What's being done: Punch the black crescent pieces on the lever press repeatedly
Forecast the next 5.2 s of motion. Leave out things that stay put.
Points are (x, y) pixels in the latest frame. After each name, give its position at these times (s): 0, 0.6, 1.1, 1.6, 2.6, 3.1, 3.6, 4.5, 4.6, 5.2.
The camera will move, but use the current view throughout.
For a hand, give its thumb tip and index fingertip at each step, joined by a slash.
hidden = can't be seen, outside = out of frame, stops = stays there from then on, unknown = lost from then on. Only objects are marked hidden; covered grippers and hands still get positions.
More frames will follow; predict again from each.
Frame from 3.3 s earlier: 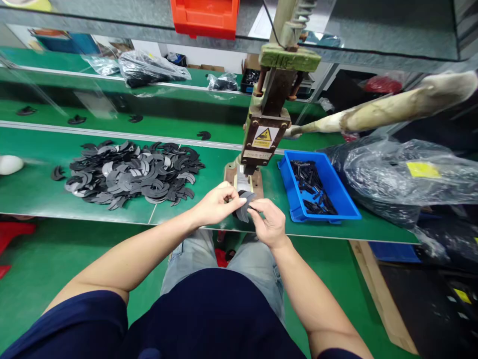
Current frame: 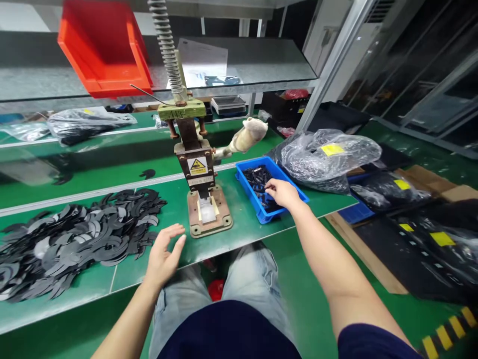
tape-wrapped press lever: (243, 139) (243, 139) (243, 139) (243, 139) (233, 186) stops
short black strap: (264, 190) (239, 216) (222, 230) (204, 220) hidden hidden hidden hidden hidden hidden
black crescent piece: hidden hidden hidden hidden hidden hidden (159, 202) (198, 204) (199, 204) (201, 200)
left hand: (183, 237)/(186, 231) (228, 232)/(229, 217) (219, 238)/(222, 229) (202, 224)/(204, 221) (191, 208)/(197, 203) (153, 212)/(148, 205) (156, 209)/(160, 204) (201, 197)/(194, 202) (203, 197)/(196, 201) (202, 202)/(201, 201)
right hand: (266, 191)/(266, 189) (246, 212)/(247, 217) (228, 227)/(229, 232) (229, 216)/(229, 217) (230, 215)/(231, 215) (232, 213)/(234, 218) stops

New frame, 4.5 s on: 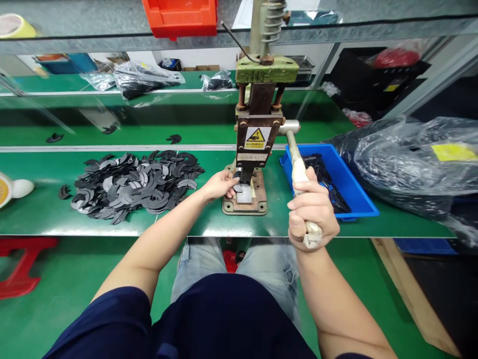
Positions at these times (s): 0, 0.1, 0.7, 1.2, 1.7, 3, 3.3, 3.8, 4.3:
tape-wrapped press lever: (300, 176) (299, 175) (300, 175) (298, 173) (297, 173) (297, 173) (297, 172) (298, 168) (387, 98)
black crescent piece: hidden hidden hidden hidden (204, 177) (235, 181) (234, 182) (235, 182) (227, 191)
left hand: (242, 178)/(233, 181) (244, 178)/(235, 181) (241, 183)/(241, 182) (187, 187)/(191, 177) (201, 179)/(203, 178) (240, 178)/(230, 180) (240, 178)/(228, 180) (239, 180)/(232, 182) (231, 188)/(221, 193)
right hand: (293, 215)/(290, 217) (293, 215)/(291, 217) (292, 212)/(294, 216) (291, 210)/(294, 214) (292, 211)/(295, 215) (291, 213)/(296, 217) (291, 213)/(294, 217) (303, 201)/(307, 197) (267, 192)/(275, 181)

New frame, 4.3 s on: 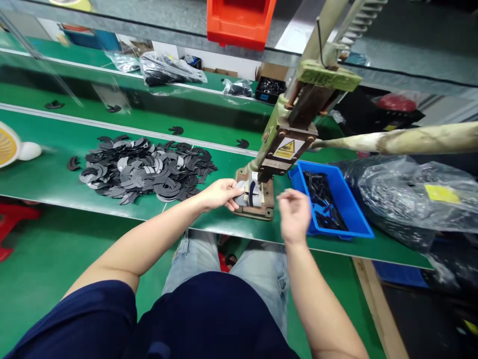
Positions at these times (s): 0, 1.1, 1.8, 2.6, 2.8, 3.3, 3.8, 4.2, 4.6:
short black strap: (252, 192) (263, 221) (306, 182) hidden hidden hidden hidden hidden hidden
black crescent piece: (243, 192) (256, 216) (296, 183) hidden hidden hidden hidden hidden hidden
short black strap: hidden hidden hidden hidden hidden hidden (316, 202) (321, 211) (267, 224)
left hand: (250, 190)/(237, 193) (259, 215)/(245, 218) (234, 197)/(226, 203) (230, 209)/(225, 212) (232, 210)/(226, 213) (233, 209)/(227, 213) (232, 210)/(226, 213) (238, 212)/(234, 213) (260, 237)/(264, 225)
right hand: (286, 199)/(294, 191) (259, 225)/(256, 221) (308, 185)/(305, 182) unknown

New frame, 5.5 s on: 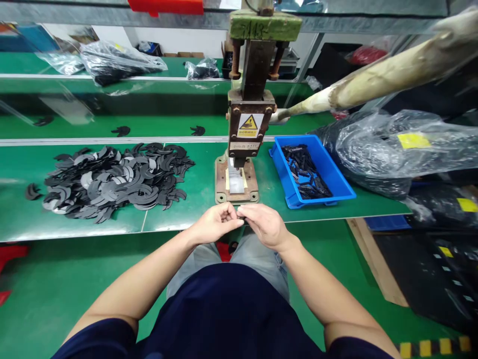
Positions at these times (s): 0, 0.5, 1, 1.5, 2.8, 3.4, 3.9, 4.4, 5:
tape-wrapped press lever: (370, 83) (376, 81) (303, 156) (285, 159) stops
short black strap: (241, 215) (232, 175) hidden hidden hidden hidden hidden (232, 174) (232, 174)
black crescent piece: hidden hidden hidden hidden (219, 172) (229, 170) (232, 168) hidden hidden
left hand: (243, 221)/(236, 219) (229, 174)/(227, 174) (230, 174)/(234, 175) (198, 197)/(201, 189) (218, 175)/(213, 175) (236, 169)/(228, 170) (235, 172)/(234, 170) (175, 183)/(167, 178) (180, 174)/(178, 173)
right hand: (248, 221)/(239, 210) (450, 106)/(411, 62) (303, 180)/(307, 193) (282, 196)/(287, 203) stops

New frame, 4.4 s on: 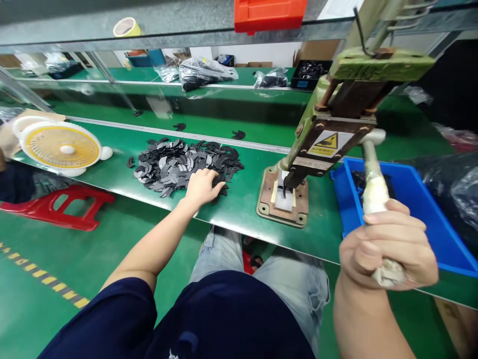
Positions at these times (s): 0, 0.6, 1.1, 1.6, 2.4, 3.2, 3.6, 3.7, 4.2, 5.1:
tape-wrapped press lever: (376, 194) (376, 197) (377, 197) (378, 197) outside stops
short black strap: (285, 189) (285, 189) (285, 189) (285, 189) (286, 199) (291, 222) (294, 227) (296, 228) (340, 207) hidden
black crescent piece: hidden (229, 173) (275, 186) (276, 184) (274, 198) (283, 218) (286, 226) (291, 228) (327, 204) hidden
left hand: (223, 184)/(218, 177) (230, 177)/(228, 176) (278, 186)/(273, 185) (281, 187)/(270, 185) (282, 196)/(266, 196) (283, 209)/(272, 205) (290, 215)/(272, 218) (294, 218)/(278, 216) (274, 211)/(264, 216) (259, 220)/(256, 225)
right hand: (363, 243)/(365, 249) (357, 239)/(365, 250) (358, 241)/(364, 250) (361, 241)/(367, 251) (331, 206)/(339, 194) (287, 224)/(284, 219) (289, 230)/(285, 224) (293, 233)/(289, 226) (342, 207)/(335, 205) unknown

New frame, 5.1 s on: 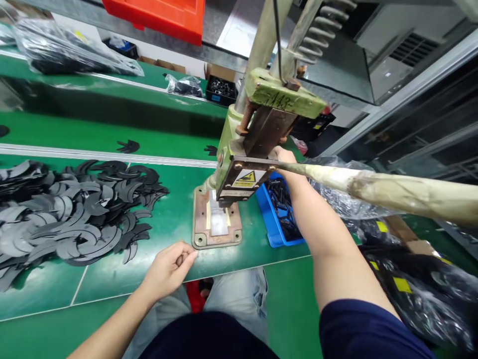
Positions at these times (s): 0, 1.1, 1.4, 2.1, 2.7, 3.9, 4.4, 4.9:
tape-wrapped press lever: (373, 186) (373, 186) (373, 186) (373, 186) (297, 231) (286, 217) (288, 220) (288, 221)
short black strap: hidden (295, 209) (248, 257) (212, 219) hidden hidden hidden hidden
black crescent piece: hidden hidden hidden hidden hidden hidden (183, 195) (205, 204)
left hand: (194, 254)/(192, 261) (197, 253)/(192, 258) (222, 274)/(221, 266) (207, 225)/(207, 223) (208, 212)/(216, 210) (162, 182)/(156, 176) (176, 199)/(179, 193) (212, 208)/(201, 203)

